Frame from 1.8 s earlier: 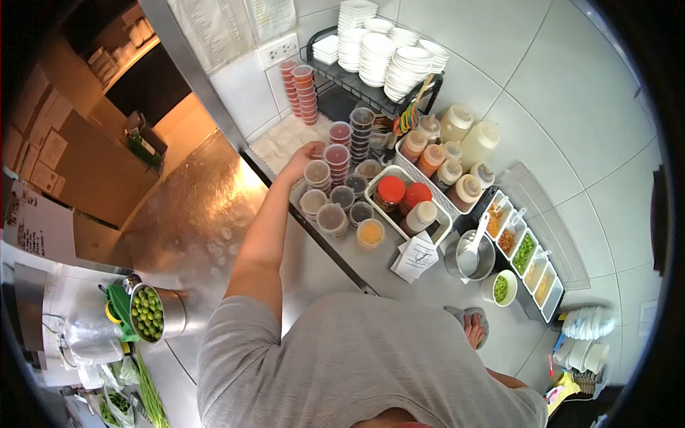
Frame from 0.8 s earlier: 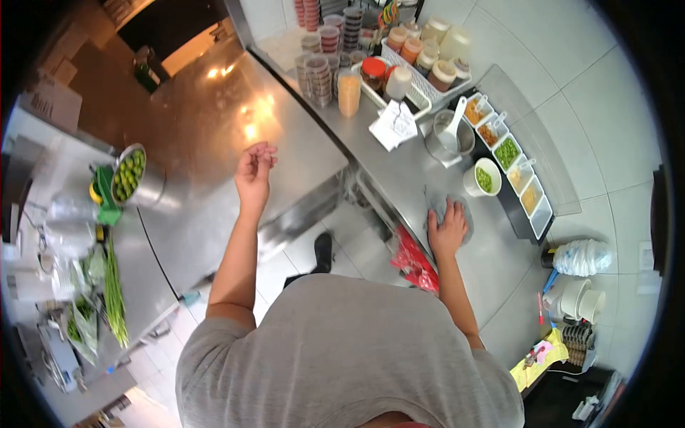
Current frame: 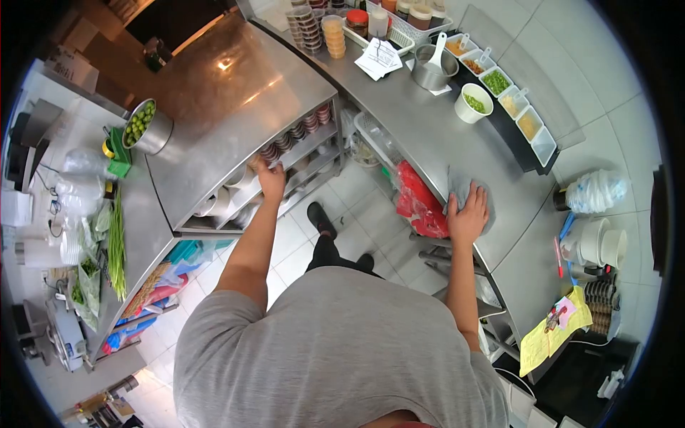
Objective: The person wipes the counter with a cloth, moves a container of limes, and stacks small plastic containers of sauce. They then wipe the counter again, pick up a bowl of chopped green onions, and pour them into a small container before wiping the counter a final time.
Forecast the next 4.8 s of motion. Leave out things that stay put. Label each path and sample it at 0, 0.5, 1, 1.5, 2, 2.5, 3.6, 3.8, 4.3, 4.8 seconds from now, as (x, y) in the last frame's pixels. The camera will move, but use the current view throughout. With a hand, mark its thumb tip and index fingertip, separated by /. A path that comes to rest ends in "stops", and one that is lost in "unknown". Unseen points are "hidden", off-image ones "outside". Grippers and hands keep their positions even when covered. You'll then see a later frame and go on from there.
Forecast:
short stack of red sauce cups: hidden hidden hidden (301, 156) (249, 101) (242, 91) stops
short stack of red sauce cups: hidden hidden hidden hidden hidden hidden hidden (286, 169) (260, 110) (257, 54)
left hand: (279, 161)/(268, 157) (273, 140)/(265, 144) (274, 149)/(266, 151) (310, 161)/(293, 156) (257, 111)/(242, 107) (276, 156)/(265, 154) (278, 151)/(266, 148) (295, 173)/(276, 159) (264, 109)/(246, 93) (258, 55)/(241, 44)
right hand: (454, 196)/(476, 184) (455, 194)/(475, 182) (455, 194)/(476, 183) (455, 195)/(475, 184) (455, 194)/(476, 184) (455, 195)/(475, 184) (455, 194)/(476, 184) (455, 196)/(476, 185) (453, 190)/(475, 179) (428, 146)/(449, 135)

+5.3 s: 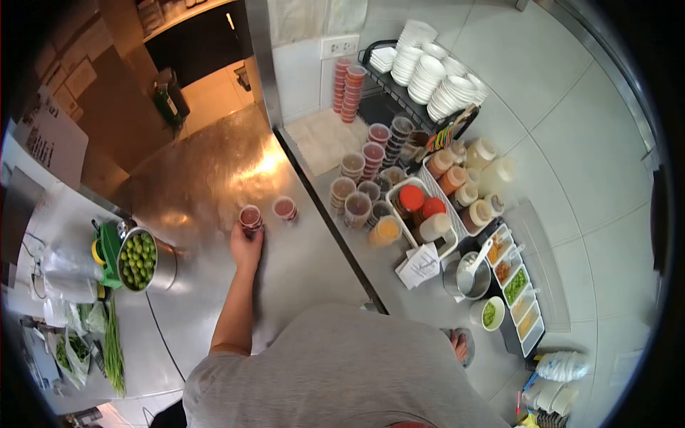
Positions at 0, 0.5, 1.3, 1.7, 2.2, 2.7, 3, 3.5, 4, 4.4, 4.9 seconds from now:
short stack of red sauce cups: (250, 220) (309, 108) (325, 108) stops
tall stack of red sauce cups: (378, 136) (378, 136) (378, 136) (376, 138) (365, 134) (334, 83) (324, 77) stops
metal spoons: hidden hidden hidden (237, 147) (237, 147) (237, 147) (237, 147) (237, 147) (223, 210) (237, 224) (423, 279)
left hand: (261, 228)/(248, 224) (317, 113)/(309, 102) (323, 114)/(314, 111) (358, 163)/(368, 153) (359, 160)/(365, 149) (342, 105)/(336, 95) (333, 96)/(324, 88) (324, 104)/(303, 87) (217, 222)/(228, 207) (226, 235)/(225, 226) (397, 285)/(402, 290)
right hand: (439, 340)/(455, 331) (446, 339)/(453, 333) (447, 342)/(454, 335) (446, 337)/(453, 331) (447, 338)/(454, 332) (444, 339)/(454, 332) (445, 339)/(453, 333) (449, 335)/(455, 328) (451, 331)/(457, 325) (434, 333)/(440, 330) (381, 298)/(375, 286)

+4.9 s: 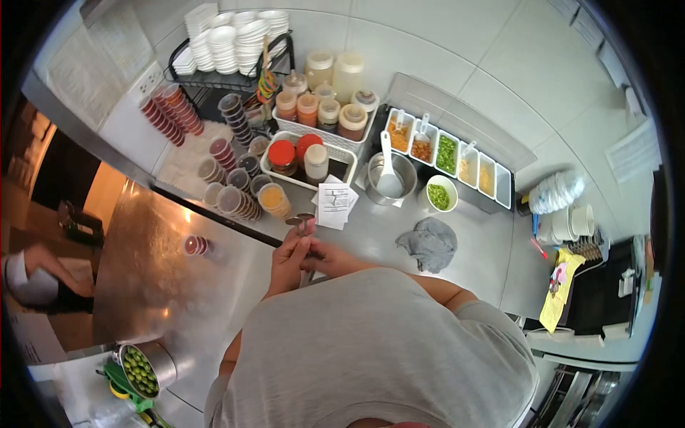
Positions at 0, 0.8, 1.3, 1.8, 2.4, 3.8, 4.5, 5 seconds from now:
short stack of red sauce cups: (175, 138) (175, 138) (175, 138) (175, 138) (170, 132) (207, 141) (194, 133) (173, 135)
tall stack of red sauce cups: (158, 119) (158, 119) (158, 119) (158, 119) (156, 116) (192, 120) (177, 115) (159, 120)
metal spoons: (300, 227) (514, 192) hidden hidden hidden hidden hidden hidden
left hand: (306, 242)/(316, 241) (281, 250)/(288, 244) (237, 250)/(242, 246) (154, 181)/(158, 180) (183, 131)/(167, 137) (217, 147)/(210, 140) (205, 138)/(198, 131) (186, 140)/(181, 141)
right hand: (302, 263)/(293, 254) (513, 198)/(511, 207) (480, 217)/(480, 224) (436, 241)/(440, 245) stops

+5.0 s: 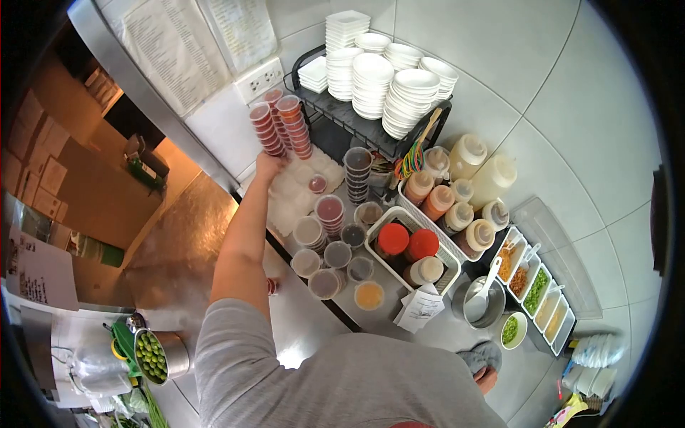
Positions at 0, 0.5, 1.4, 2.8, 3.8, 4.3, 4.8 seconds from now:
short stack of red sauce cups: (272, 286) (272, 286) (262, 232) (281, 163) (281, 163) (281, 163) (287, 172)
tall stack of red sauce cups: (330, 214) (330, 214) (330, 214) (331, 213) (302, 174) (269, 128) (271, 145)
left hand: (289, 160)/(282, 157) (285, 164)/(274, 162) (272, 240)/(257, 221) (319, 224)/(333, 208) (305, 202)/(309, 190) (282, 149)/(278, 143) (286, 170)/(281, 161)

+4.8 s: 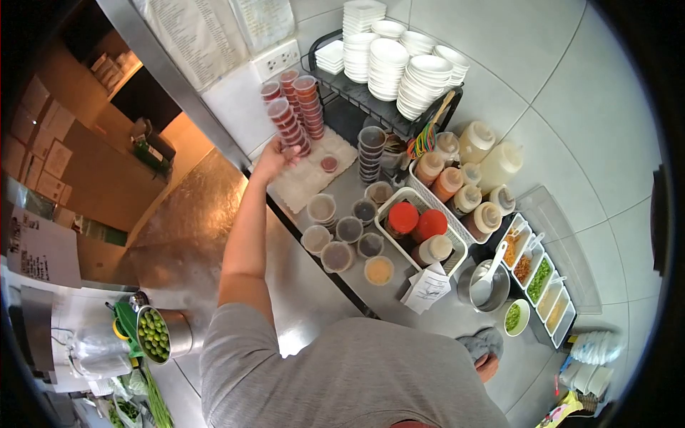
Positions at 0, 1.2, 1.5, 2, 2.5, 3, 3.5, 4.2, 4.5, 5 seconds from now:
short stack of red sauce cups: (302, 148) (305, 168) (305, 168) (305, 170) (304, 162) (302, 142) (305, 142) (301, 138) stops
tall stack of red sauce cups: (286, 122) (297, 146) (297, 146) (298, 146) (301, 133) (293, 114) stops
single red sauce cup: hidden hidden (314, 182) (328, 159) stops
left hand: (300, 147)/(295, 138) (273, 146)/(273, 144) (307, 188)/(304, 185) (316, 181)/(307, 172) (317, 167)/(294, 151) (314, 148)/(290, 134) (320, 149)/(297, 133) (312, 148)/(297, 136) stops
right hand: (486, 355)/(491, 355) (487, 355)/(491, 355) (487, 355)/(491, 354) (486, 355)/(491, 354) (487, 354)/(491, 354) (486, 355)/(490, 355) (486, 355)/(491, 355) (556, 304)/(558, 299) (340, 139)/(342, 112) (292, 109)/(290, 106)

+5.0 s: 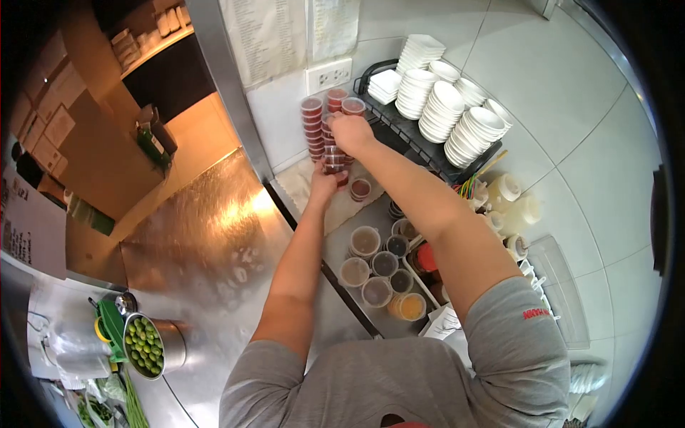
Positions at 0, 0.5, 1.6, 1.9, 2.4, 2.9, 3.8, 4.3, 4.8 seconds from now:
short stack of red sauce cups: (335, 164) (339, 189) (338, 191) (337, 195) (334, 153) (331, 160) stops
tall stack of red sauce cups: (331, 134) (337, 159) (338, 168) (337, 169) (333, 127) (333, 128) stops
single red sauce cup: (360, 194) (360, 194) (360, 194) (360, 194) (360, 194) (360, 194) (360, 194) (360, 194) (314, 233)
single red sauce cup: (361, 187) (361, 187) (361, 187) (361, 187) (361, 187) (361, 187) (361, 187) (361, 187) (317, 229)
left hand: (346, 173)/(331, 158) (350, 195)/(332, 173) (351, 193)/(332, 164) (346, 202)/(330, 175) (342, 160)/(324, 140) (334, 164)/(319, 144) (339, 170)/(323, 156) (355, 194)/(349, 168) (330, 235)/(309, 220)
right hand: (337, 130)/(335, 127) (350, 152)/(341, 144) (351, 168)/(344, 158) (346, 162)/(339, 156) (345, 125)/(331, 116) (349, 128)/(335, 114) (353, 132)/(342, 117) (451, 218)/(442, 184) (520, 346)/(530, 332)

